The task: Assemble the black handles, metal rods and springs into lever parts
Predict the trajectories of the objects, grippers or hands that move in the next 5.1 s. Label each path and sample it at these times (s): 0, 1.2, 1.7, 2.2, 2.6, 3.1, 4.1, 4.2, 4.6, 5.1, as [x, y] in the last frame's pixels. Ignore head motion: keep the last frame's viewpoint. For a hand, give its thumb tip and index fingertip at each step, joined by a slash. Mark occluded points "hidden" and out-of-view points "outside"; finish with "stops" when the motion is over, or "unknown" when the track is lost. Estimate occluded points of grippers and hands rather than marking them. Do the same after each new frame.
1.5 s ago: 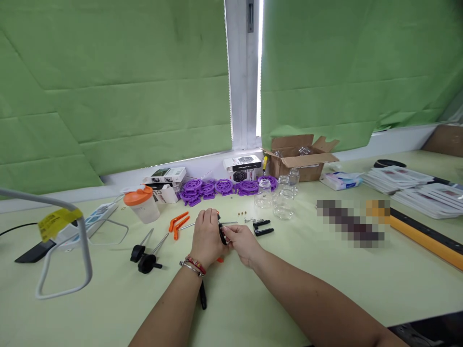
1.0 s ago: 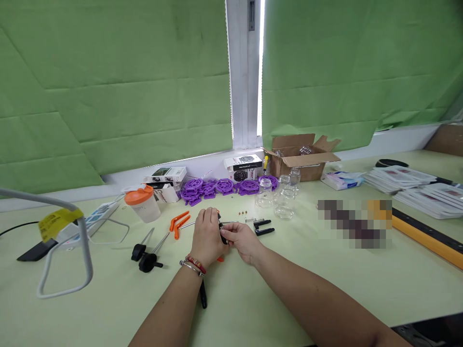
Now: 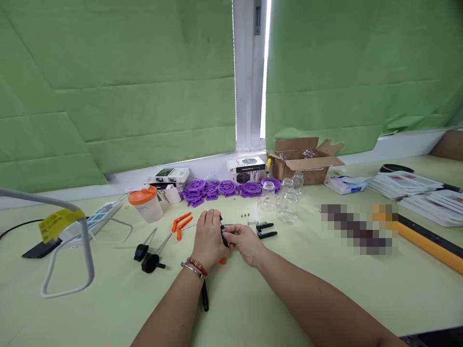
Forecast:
black pump head with metal spout: [221, 219] [218, 221] [219, 219] [214, 219] [203, 222] [203, 225] [202, 232] stops
orange lever: [223, 260] [220, 261] [221, 261] [214, 212] [202, 216] [199, 242] stops
black tube handle: [225, 238] [224, 241] [225, 241] [223, 229] [232, 234] [237, 226] [241, 224] [241, 224] [242, 222] [264, 245]
left hand: [224, 241]/[224, 216] [224, 247]/[223, 217] [227, 245]/[223, 214] [220, 230]/[216, 214] [210, 224]/[207, 221] [217, 218]/[220, 216] [230, 232]/[233, 230] [230, 234]/[232, 230] [229, 235]/[231, 231] [230, 232]/[232, 231]
right hand: [223, 233]/[225, 234] [247, 222]/[247, 222] [236, 221]/[234, 225] [228, 238]/[227, 239] [234, 240]/[232, 238] [239, 229]/[234, 228] [247, 223]/[240, 221] [246, 222]/[240, 221] [246, 216]/[243, 218] [270, 243]/[272, 242]

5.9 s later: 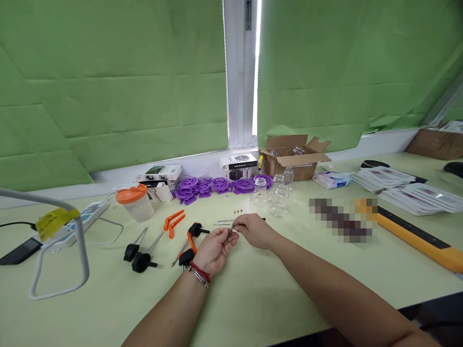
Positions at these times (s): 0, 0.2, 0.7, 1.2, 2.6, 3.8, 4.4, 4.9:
small metal spring: [232, 230] [230, 228] [232, 228] [230, 230] [250, 219] [243, 218] stops
left hand: [230, 230]/[230, 231] [227, 228]/[227, 229] [229, 232]/[229, 227] [230, 227]/[228, 225] [229, 231]/[229, 227] [228, 231]/[228, 226] [189, 215]/[189, 213] [194, 235]/[192, 237]
right hand: [237, 229]/[232, 232] [237, 232]/[228, 227] [236, 225]/[232, 228] [232, 228]/[230, 230] [260, 216]/[257, 218] [250, 216]/[242, 213] [248, 213]/[242, 212] [205, 233]/[207, 233]

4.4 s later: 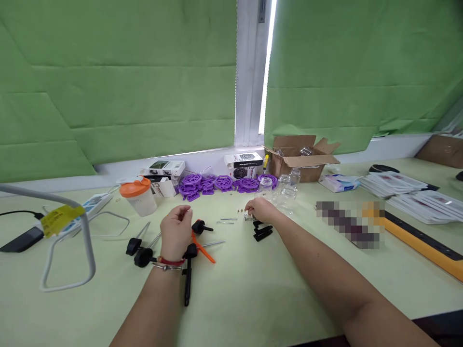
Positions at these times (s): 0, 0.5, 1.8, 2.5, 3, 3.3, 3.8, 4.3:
orange lever: [195, 238] [196, 240] [222, 226] [216, 227] [213, 225] [214, 223] [209, 217] [215, 228]
left hand: [193, 212]/[193, 210] [197, 232]/[195, 234] [216, 236]/[217, 219] [209, 237]/[213, 221] [204, 234]/[208, 219] [206, 231]/[207, 217] [205, 219]/[204, 215] [207, 220]/[210, 219]
right hand: [252, 212]/[246, 211] [209, 231]/[210, 230] [237, 205]/[234, 216] [233, 209]/[233, 215] [227, 211]/[228, 210] [227, 204]/[228, 202] [247, 210]/[247, 211] [222, 210]/[220, 212]

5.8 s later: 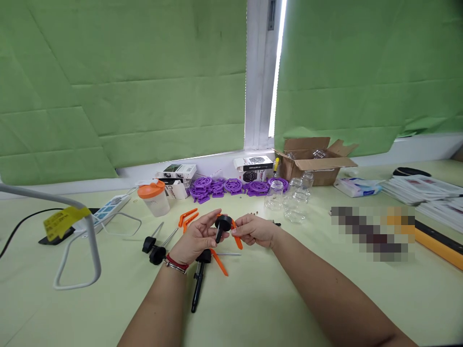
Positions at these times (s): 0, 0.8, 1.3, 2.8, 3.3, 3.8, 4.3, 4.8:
black pump head with metal spout: [224, 224] [220, 226] [222, 227] [156, 214] [155, 217] [156, 217] [162, 216] [151, 216]
orange lever: [237, 237] [231, 239] [232, 240] [218, 219] [191, 228] [209, 228] [195, 224] [196, 220]
left hand: [219, 244]/[221, 211] [217, 223]/[221, 217] [226, 231]/[228, 219] [147, 216]/[157, 211] [149, 217]/[153, 215] [150, 216]/[155, 216] [159, 213]/[161, 213] [165, 215]/[158, 214]
right hand: [233, 235]/[240, 234] [226, 238]/[236, 239] [225, 212]/[227, 215] [217, 206]/[218, 211] [195, 235]/[195, 230] [196, 221]/[201, 209] [194, 219]/[193, 213] [215, 224]/[214, 214]

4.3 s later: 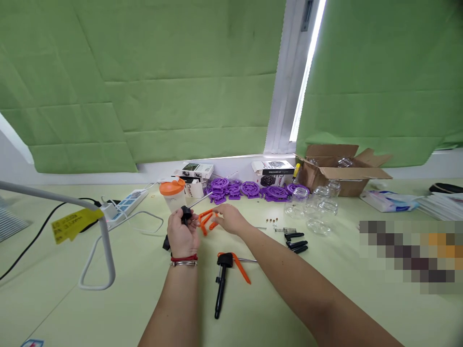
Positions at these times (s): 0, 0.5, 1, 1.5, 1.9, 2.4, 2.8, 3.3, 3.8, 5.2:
black pump head with metal spout: [187, 214] [178, 213] [155, 240] [159, 242] stops
black pump assembly with orange lever: [222, 277] [222, 277] [218, 274] [233, 267] [248, 256] [259, 256] [266, 258] [259, 239] stops
left hand: [183, 211]/[185, 210] [191, 214]/[184, 211] [164, 233]/[154, 240] [244, 249]/[237, 241] [270, 250]/[260, 242] [253, 235]/[262, 232] [267, 272]/[266, 230] [261, 243]/[249, 224] [272, 256]/[246, 216] [257, 244]/[250, 215]
right hand: [215, 219]/[213, 212] [239, 227]/[237, 216] [239, 269]/[247, 264] [252, 261]/[253, 257] [263, 261]/[264, 261] [275, 256]/[276, 256] [280, 255]/[281, 259] [274, 259]/[266, 237] [269, 249]/[260, 244] [260, 242]/[252, 235]

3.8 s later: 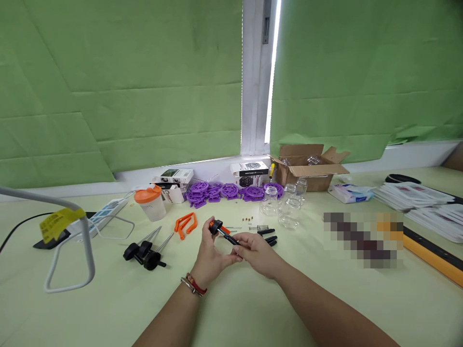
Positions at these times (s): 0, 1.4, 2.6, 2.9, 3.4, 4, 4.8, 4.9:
left hand: [239, 254]/[216, 219] [227, 244]/[219, 218] [222, 242]/[217, 219] [223, 242]/[218, 220] [224, 243]/[218, 220] [224, 243]/[218, 220] [227, 245]/[221, 220] [228, 245]/[220, 220]
right hand: [234, 248]/[228, 243] [228, 242]/[222, 236] [228, 245]/[223, 235] [228, 243]/[222, 235] [229, 244]/[222, 237] [230, 244]/[223, 236] [224, 242]/[224, 238] [225, 240]/[222, 239]

